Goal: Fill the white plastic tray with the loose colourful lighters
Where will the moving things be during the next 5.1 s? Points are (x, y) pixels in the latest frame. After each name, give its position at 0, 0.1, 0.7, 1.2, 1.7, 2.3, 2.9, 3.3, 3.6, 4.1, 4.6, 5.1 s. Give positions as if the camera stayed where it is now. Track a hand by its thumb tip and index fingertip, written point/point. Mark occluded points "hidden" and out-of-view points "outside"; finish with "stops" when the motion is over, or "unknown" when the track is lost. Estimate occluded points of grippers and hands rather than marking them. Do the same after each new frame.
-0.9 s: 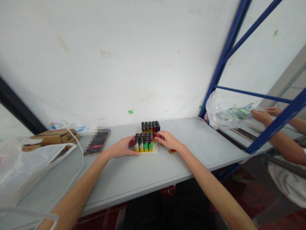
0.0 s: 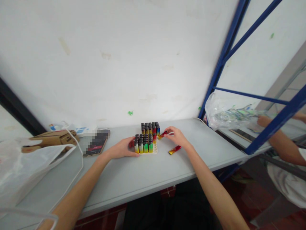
red and yellow lighter: (163, 135) (164, 133) (167, 130) (170, 132) (167, 134) (166, 135) (167, 136) (167, 136) (164, 135) (161, 140) (158, 140) (155, 139)
right hand: (164, 136)/(165, 133) (164, 133)/(165, 131) (165, 128)/(162, 129) (166, 132)/(170, 137) (161, 132)/(168, 138) (160, 134)/(167, 139) (163, 136)/(166, 140) (162, 137)/(166, 140) (159, 136)/(163, 139) (157, 138)/(161, 143) (156, 139)/(158, 143) (153, 143)/(157, 145)

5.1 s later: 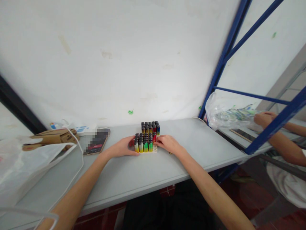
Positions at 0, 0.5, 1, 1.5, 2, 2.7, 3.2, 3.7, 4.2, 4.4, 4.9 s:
red and yellow lighter: (173, 150) (174, 149) (169, 135) (165, 133) (165, 136) (164, 137) (162, 136) (158, 140) stops
right hand: (153, 142)/(157, 144) (176, 152)/(174, 149) (168, 132)/(167, 134) (160, 131)/(163, 138) (160, 136)/(165, 141) (160, 137)/(164, 142) (158, 136)/(160, 140) (156, 140)/(157, 142) (154, 145)/(157, 145) stops

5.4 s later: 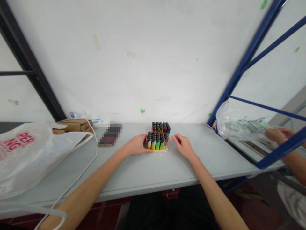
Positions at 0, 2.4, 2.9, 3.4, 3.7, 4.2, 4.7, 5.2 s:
right hand: (172, 138)/(173, 141) (167, 122)/(161, 124) (166, 123)/(161, 124) (169, 121)/(163, 123) (179, 123)/(176, 127) (175, 129)/(175, 133) stops

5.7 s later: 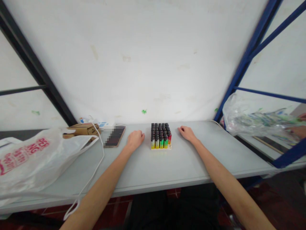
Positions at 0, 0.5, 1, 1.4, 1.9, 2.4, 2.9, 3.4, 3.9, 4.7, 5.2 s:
white tray of yellow, green and red lighters: (161, 141) (161, 141) (161, 141) (161, 141) (161, 141) (150, 135) (153, 126) stops
white tray of yellow, red and blue lighters: (160, 127) (160, 127) (160, 127) (160, 127) (168, 127) (173, 131) (165, 139) stops
left hand: (143, 134)/(141, 137) (136, 131)/(133, 130) (146, 129)/(148, 131) (154, 130)/(153, 124) (161, 147)/(162, 130) (149, 140)/(150, 128) (152, 129)/(147, 119) (165, 147)/(164, 131) stops
right hand: (179, 128)/(180, 133) (179, 128)/(180, 133) (175, 127)/(174, 129) (165, 127)/(162, 125) (175, 125)/(170, 122) (180, 128)/(175, 125) (172, 130)/(168, 127) (173, 128)/(169, 126) (177, 125)/(174, 125) (170, 129)/(170, 134) (177, 124)/(176, 132)

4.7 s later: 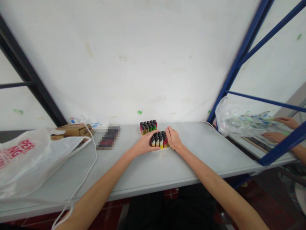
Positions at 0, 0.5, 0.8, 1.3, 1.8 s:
blue and yellow lighter: hidden (169, 138) (169, 137) (169, 137) (179, 131)
right hand: (166, 129)/(165, 135) (172, 125)/(172, 133) (168, 129)/(168, 136) (171, 125)/(170, 133) (181, 119)/(177, 127)

